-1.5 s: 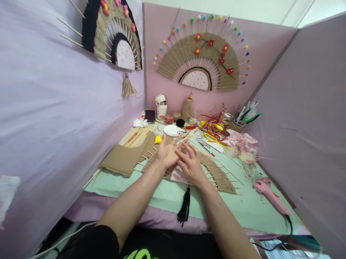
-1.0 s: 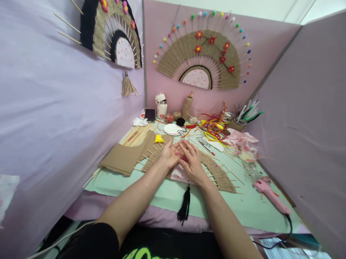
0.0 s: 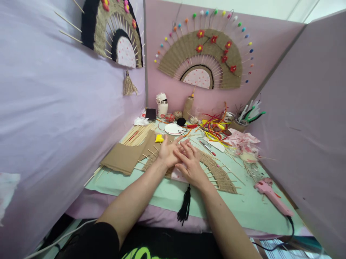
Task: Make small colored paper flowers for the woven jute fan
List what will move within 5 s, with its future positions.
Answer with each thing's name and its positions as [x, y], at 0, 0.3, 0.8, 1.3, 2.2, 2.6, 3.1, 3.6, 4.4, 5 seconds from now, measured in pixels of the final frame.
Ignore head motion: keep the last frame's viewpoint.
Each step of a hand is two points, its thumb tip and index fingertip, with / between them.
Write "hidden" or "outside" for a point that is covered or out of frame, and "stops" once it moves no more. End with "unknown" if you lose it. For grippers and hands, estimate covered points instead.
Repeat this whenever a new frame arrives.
left hand: [168, 133]/[184, 135] [168, 133]/[184, 135] [167, 134]/[184, 135] [172, 137]/[185, 138] [169, 134]/[186, 137] [168, 134]/[185, 136] [175, 135]/[193, 138] [173, 133]/[187, 137] stops
right hand: [175, 163]/[174, 150] [175, 163]/[174, 150] [176, 161]/[176, 147] [172, 164]/[172, 149] [175, 161]/[175, 148] [177, 158]/[176, 148] [185, 151]/[181, 149] [225, 161]/[221, 159] [219, 159]/[216, 159] [218, 161]/[214, 161]

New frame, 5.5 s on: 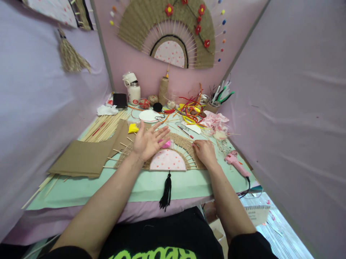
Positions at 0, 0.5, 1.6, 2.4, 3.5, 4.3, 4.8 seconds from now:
left hand: [143, 120]/[162, 121] [143, 120]/[161, 121] [143, 119]/[161, 122] [145, 118]/[160, 121] [165, 143]/[170, 136] [167, 143]/[168, 138] [166, 143]/[168, 139]
right hand: [195, 144]/[192, 145] [195, 145]/[193, 146] [199, 147]/[192, 145] [202, 144]/[195, 139] [175, 139]/[173, 138] [171, 143]/[169, 140] [170, 144]/[170, 143]

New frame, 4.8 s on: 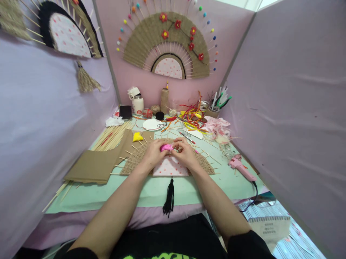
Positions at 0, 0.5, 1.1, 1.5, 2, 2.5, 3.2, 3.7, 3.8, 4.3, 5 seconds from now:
small pink clay petal: hidden hidden hidden hidden [162, 136] hidden hidden hidden [158, 151] hidden hidden
left hand: [168, 149]/[170, 145] [166, 149]/[167, 145] [171, 145]/[172, 144] [169, 143]/[166, 147] [162, 137]/[160, 137] [152, 135]/[156, 133] [145, 132]/[158, 129] [136, 129]/[155, 126] [133, 129]/[153, 126] [140, 131]/[159, 130] [137, 131]/[154, 128]
right hand: [171, 150]/[171, 149] [173, 149]/[174, 150] [170, 149]/[167, 146] [174, 146]/[171, 145] [166, 138]/[162, 138] [164, 143]/[161, 141] [153, 151]/[152, 139] [153, 154]/[148, 144] [154, 152]/[149, 143] [153, 153]/[148, 144] [152, 154]/[148, 150]

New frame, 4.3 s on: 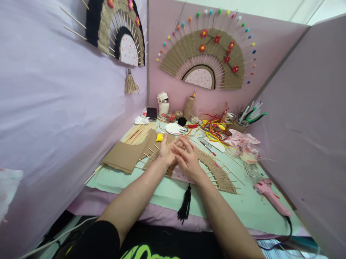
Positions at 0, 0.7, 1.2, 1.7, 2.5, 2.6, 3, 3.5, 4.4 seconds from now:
small pink clay petal: hidden hidden hidden [184, 152] [187, 150] [199, 152] [216, 163] [217, 163] [219, 166]
right hand: [177, 155]/[173, 146] [176, 156]/[172, 151] [175, 156]/[172, 146] [175, 156]/[171, 148] [189, 152]/[185, 149] [203, 155]/[198, 151] [220, 164]/[216, 164] [220, 165]/[216, 165] [220, 165]/[217, 167]

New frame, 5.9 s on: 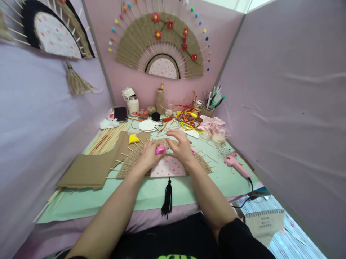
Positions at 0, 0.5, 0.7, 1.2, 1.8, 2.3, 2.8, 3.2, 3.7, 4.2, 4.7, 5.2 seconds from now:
small pink clay petal: hidden hidden hidden hidden hidden hidden [166, 143] [162, 141] [157, 139] [156, 140] hidden hidden
left hand: [164, 153]/[162, 145] [162, 146]/[163, 140] [161, 147]/[163, 140] [159, 147]/[163, 141] [161, 147]/[164, 142] [160, 147]/[163, 141] [166, 144]/[164, 138] [160, 140]/[161, 138] [159, 137]/[159, 143] [157, 136]/[157, 135] [165, 143]/[164, 138] [138, 132]/[157, 133]
right hand: [169, 138]/[166, 135] [170, 143]/[167, 143] [169, 144]/[166, 143] [168, 147]/[165, 145] [168, 149]/[167, 148] [168, 149]/[168, 150] [166, 146]/[165, 144] [170, 145]/[165, 142] [170, 145]/[165, 144] [170, 146]/[165, 145] [163, 148]/[160, 145] [151, 155]/[146, 154]

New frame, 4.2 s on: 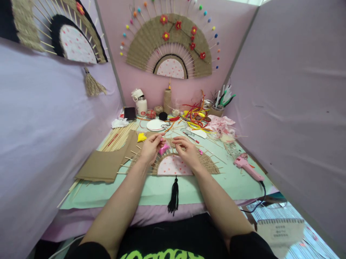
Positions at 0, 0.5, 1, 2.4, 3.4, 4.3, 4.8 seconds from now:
small pink clay petal: [163, 139] hidden hidden hidden hidden hidden [160, 152]
left hand: [164, 135]/[164, 134] [172, 142]/[171, 137] [146, 131]/[164, 132] [141, 132]/[160, 128] stops
right hand: [177, 145]/[171, 144] [170, 147]/[167, 143] [159, 153]/[154, 152] [153, 167]/[151, 150] [154, 165]/[152, 149] [156, 160]/[153, 149] [161, 151]/[158, 151]

